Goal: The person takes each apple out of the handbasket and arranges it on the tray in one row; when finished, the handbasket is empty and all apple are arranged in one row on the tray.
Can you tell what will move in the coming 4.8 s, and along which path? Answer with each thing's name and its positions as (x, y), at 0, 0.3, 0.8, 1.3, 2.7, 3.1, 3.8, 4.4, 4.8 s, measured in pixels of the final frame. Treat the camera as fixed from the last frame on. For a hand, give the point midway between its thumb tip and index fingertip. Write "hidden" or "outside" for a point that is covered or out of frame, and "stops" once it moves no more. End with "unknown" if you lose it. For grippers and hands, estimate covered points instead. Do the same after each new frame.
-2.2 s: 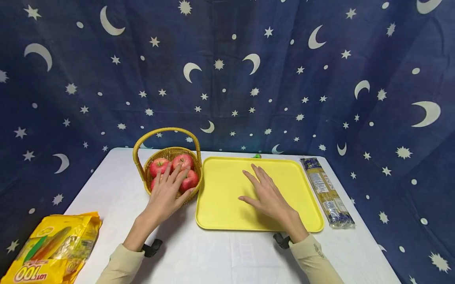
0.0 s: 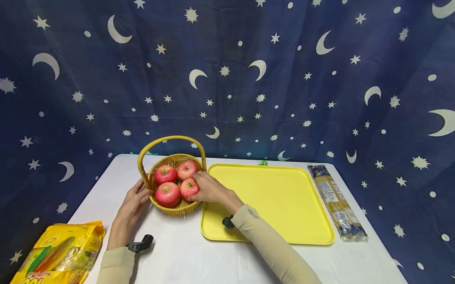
red apple: (190, 189) (191, 186) (199, 186) (220, 186) stops
right hand: (190, 189) (190, 186) (199, 185) (219, 186) (222, 184) (212, 179) (180, 186) (166, 193) (166, 192)

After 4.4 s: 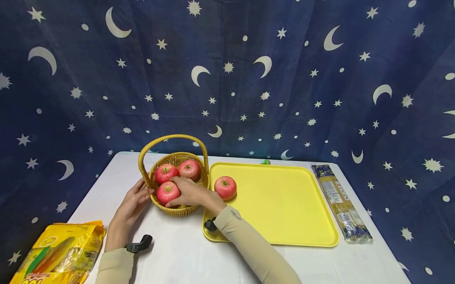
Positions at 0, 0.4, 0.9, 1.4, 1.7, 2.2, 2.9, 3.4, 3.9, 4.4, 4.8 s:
red apple: (168, 193) (169, 193) (174, 190) (185, 192) (199, 191) (224, 187) (248, 180) (252, 187) (252, 190) stops
right hand: (167, 194) (167, 192) (171, 189) (182, 191) (197, 191) (222, 186) (248, 179) (252, 185) (252, 189) (254, 188) (256, 181)

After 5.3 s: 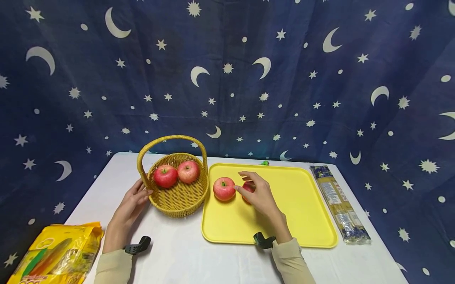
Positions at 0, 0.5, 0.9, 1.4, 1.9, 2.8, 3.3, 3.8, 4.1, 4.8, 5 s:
red apple: (188, 172) (188, 172) (188, 172) (188, 172) (185, 173) (183, 188) (184, 186) (194, 183) (203, 184) (238, 184) (249, 184)
right hand: (238, 182) (209, 184) (190, 181) (181, 175) (180, 175) (179, 187) (181, 186) (189, 182) (201, 181) (238, 183) (248, 183)

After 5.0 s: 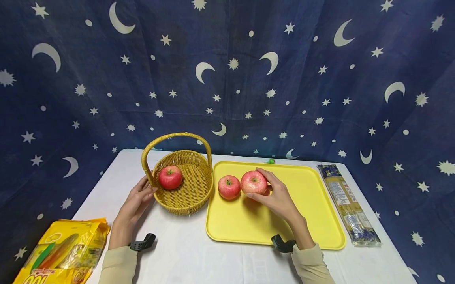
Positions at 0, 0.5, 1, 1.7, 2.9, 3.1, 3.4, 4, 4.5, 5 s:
red apple: (254, 184) (275, 180) (285, 183) (282, 193) stops
right hand: (253, 183) (276, 178) (288, 181) (289, 186) (260, 180) (249, 181) (230, 182) (201, 180) (184, 175) (175, 173)

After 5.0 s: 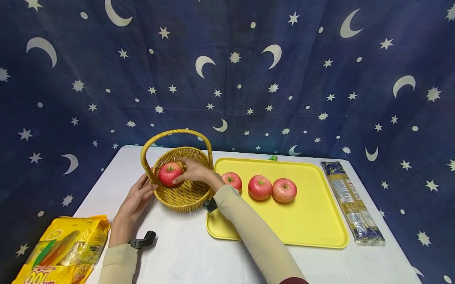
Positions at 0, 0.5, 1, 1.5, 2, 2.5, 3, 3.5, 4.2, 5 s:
red apple: (171, 174) (169, 180) (171, 186) (177, 186) (186, 183) (201, 184) (228, 181) (257, 179) (296, 181) (313, 191)
right hand: (176, 171) (169, 179) (170, 185) (176, 184) (184, 182) (198, 184) (228, 180) (259, 178) (300, 179) (319, 189)

